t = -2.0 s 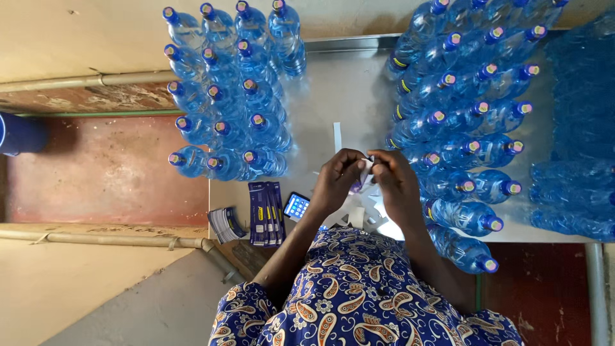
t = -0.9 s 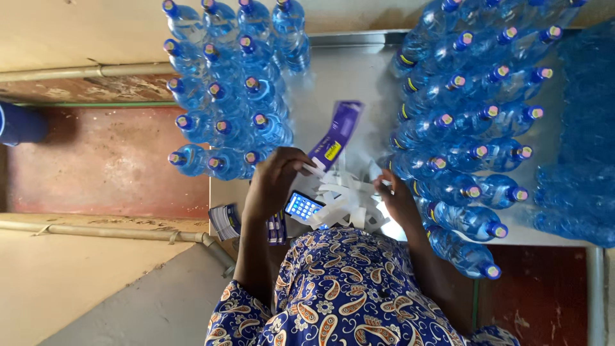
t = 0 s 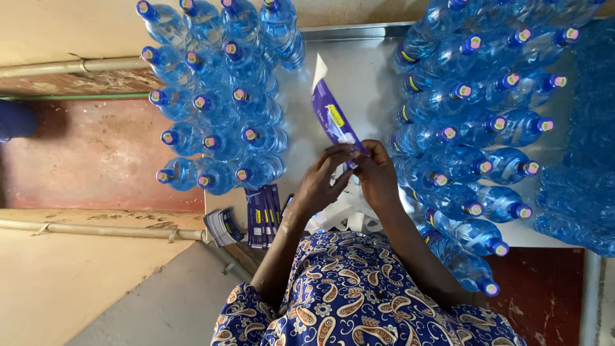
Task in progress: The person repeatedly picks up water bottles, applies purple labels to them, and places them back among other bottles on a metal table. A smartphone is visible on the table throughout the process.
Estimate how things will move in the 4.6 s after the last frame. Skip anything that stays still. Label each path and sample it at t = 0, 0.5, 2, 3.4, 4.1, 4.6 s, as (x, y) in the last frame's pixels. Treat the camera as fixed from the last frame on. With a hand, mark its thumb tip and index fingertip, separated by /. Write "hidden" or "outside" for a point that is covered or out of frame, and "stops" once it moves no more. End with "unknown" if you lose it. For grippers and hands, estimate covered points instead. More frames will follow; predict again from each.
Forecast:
blue water bottle: (283, 34) (282, 27) (327, 109) (327, 111) (320, 123) (330, 125)
purple bottle label: (334, 115) (341, 131) (325, 136) (324, 133) (324, 142) (326, 151)
left hand: (354, 177)/(353, 159) (303, 27)/(255, 21) (309, 133)/(307, 137) (310, 128)/(308, 134) (309, 136)/(308, 143) (313, 145)/(311, 155)
right hand: (356, 157)/(358, 151) (382, 173)/(382, 168) (350, 132)/(352, 137) (341, 125)/(343, 125) (331, 126)/(327, 129) (313, 122)/(326, 121)

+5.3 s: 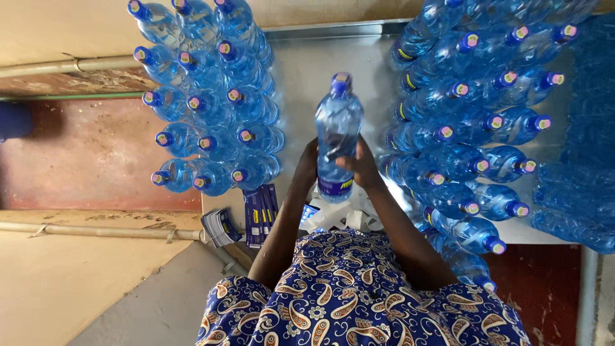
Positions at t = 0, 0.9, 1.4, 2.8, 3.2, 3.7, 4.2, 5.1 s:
blue water bottle: (337, 137) (381, 69) (386, 27) stops
purple bottle label: (334, 185) hidden hidden (369, 62) stops
purple bottle label: hidden hidden hidden (308, 184) (333, 181) (325, 186) (326, 174) (329, 184)
left hand: (322, 133)/(332, 135) (391, 83)/(371, 44) (398, 65)/(366, 34) (316, 197)/(305, 180) (325, 182)/(328, 171) (319, 168)/(323, 167) (315, 164)/(318, 164) (322, 168)/(325, 170)
right hand: (329, 164)/(334, 129) (355, 154)/(375, 132) (344, 163)/(352, 143) (308, 185)/(307, 179) (335, 173)/(341, 171) (341, 170)/(342, 166) (335, 173)/(332, 175) (341, 168)/(343, 172)

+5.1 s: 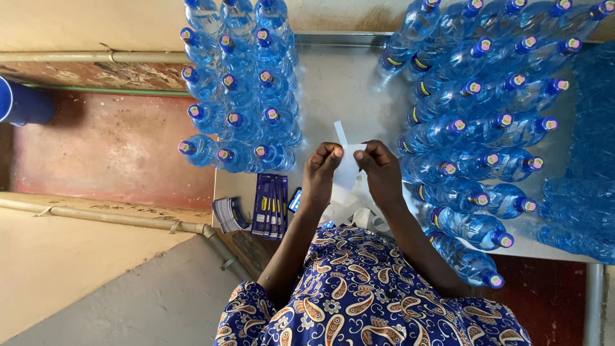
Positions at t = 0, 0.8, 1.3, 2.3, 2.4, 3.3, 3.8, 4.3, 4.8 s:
purple bottle label: (347, 171) (347, 166) (348, 156) (353, 165) (354, 164) (452, 147) (387, 166) (374, 166) (293, 157)
left hand: (343, 154)/(345, 157) (343, 153)/(345, 154) (347, 157)/(347, 149) (361, 167)/(358, 156) (369, 171)/(355, 152) (352, 192)/(349, 196) (384, 171)/(385, 166) (369, 163)/(373, 163) (251, 146)/(263, 148)
right hand: (359, 157)/(361, 162) (352, 169)/(352, 170) (360, 159)/(359, 164) (359, 161)/(356, 173) (362, 165)/(359, 170) (485, 160)/(482, 162) (393, 168)/(393, 170) (385, 162)/(375, 161) (375, 190)/(378, 192)

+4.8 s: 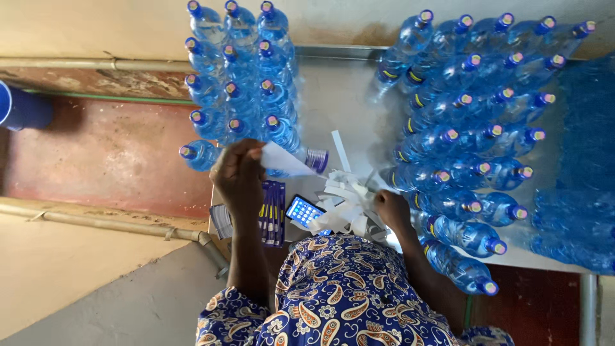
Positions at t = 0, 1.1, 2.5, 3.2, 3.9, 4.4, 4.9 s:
blue water bottle: (278, 165) (273, 162) (344, 129) (344, 129) (347, 134) (337, 136) (340, 136)
purple bottle label: (292, 161) (346, 157) (335, 159) stops
left hand: (252, 149)/(263, 151) (295, 158)/(260, 161) (324, 142)/(324, 153) (324, 146)/(323, 153) (329, 145)/(327, 155) (326, 158)/(332, 156) (325, 152)/(329, 158)
right hand: (372, 198)/(374, 200) (386, 172)/(390, 169) (365, 157)/(366, 159) (368, 154)/(367, 157) (358, 152)/(359, 158) (352, 141)/(346, 150) (356, 139)/(351, 144)

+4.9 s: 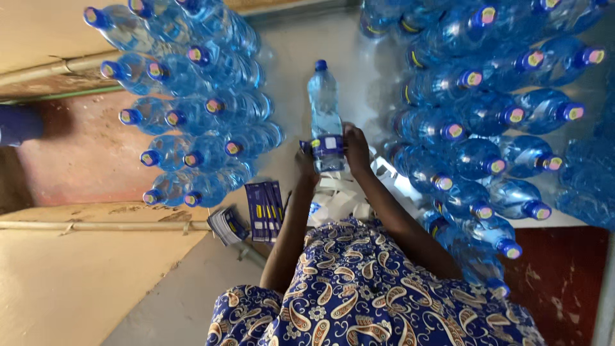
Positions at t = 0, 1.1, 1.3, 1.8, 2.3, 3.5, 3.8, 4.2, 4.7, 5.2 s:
blue water bottle: (326, 115) (346, 136) (342, 134) (392, 57) (397, 45) stops
purple bottle label: (326, 146) (345, 192) (351, 174) (365, 123) (382, 64) stops
purple bottle label: hidden hidden hidden hidden hidden (312, 170) (316, 194) (321, 192) (325, 207) (323, 189)
left hand: (311, 137)/(318, 140) (326, 133)/(330, 124) (309, 134)/(311, 112) (412, 69)/(384, 18) (328, 142)/(324, 135) (317, 197)/(296, 177) (307, 188)/(298, 181) (332, 205)/(320, 185) (316, 184)/(322, 177) (311, 179)/(316, 177)
right hand: (343, 122)/(339, 126) (345, 166)/(338, 127) (333, 165)/(347, 121) (359, 123)/(389, 93) (344, 150)/(358, 124) (313, 175)/(314, 175) (324, 189)/(324, 188) (328, 192)/(328, 194) (333, 187)/(333, 190) (332, 177)/(332, 186)

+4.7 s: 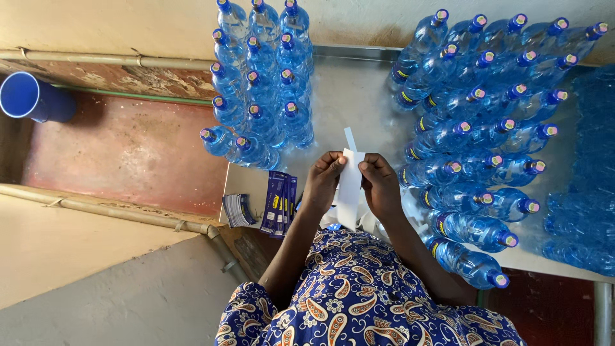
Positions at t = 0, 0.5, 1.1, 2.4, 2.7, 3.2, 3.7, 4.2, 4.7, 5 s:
purple bottle label: (349, 185) (348, 173) (354, 184) (445, 141) (379, 159) (343, 149) (360, 161) (331, 153) (338, 146) (352, 167)
white backing strip: hidden hidden hidden hidden hidden hidden (364, 159) (363, 167) (387, 149) (383, 130)
left hand: (346, 162)/(350, 161) (342, 160)/(345, 162) (349, 156)/(352, 156) (362, 195)/(357, 185) (383, 167)/(382, 152) (375, 166)/(377, 165) (353, 158)/(355, 158) (302, 145)/(311, 145) (311, 173)/(317, 173) (324, 183)/(327, 172)
right hand: (360, 167)/(360, 170) (358, 163)/(356, 173) (352, 165)/(351, 172) (467, 147)/(463, 154) (391, 167)/(391, 172) (382, 163)/(375, 159) (368, 169)/(370, 162) (378, 171)/(377, 171) (372, 186)/(386, 170) (378, 157)/(381, 152)

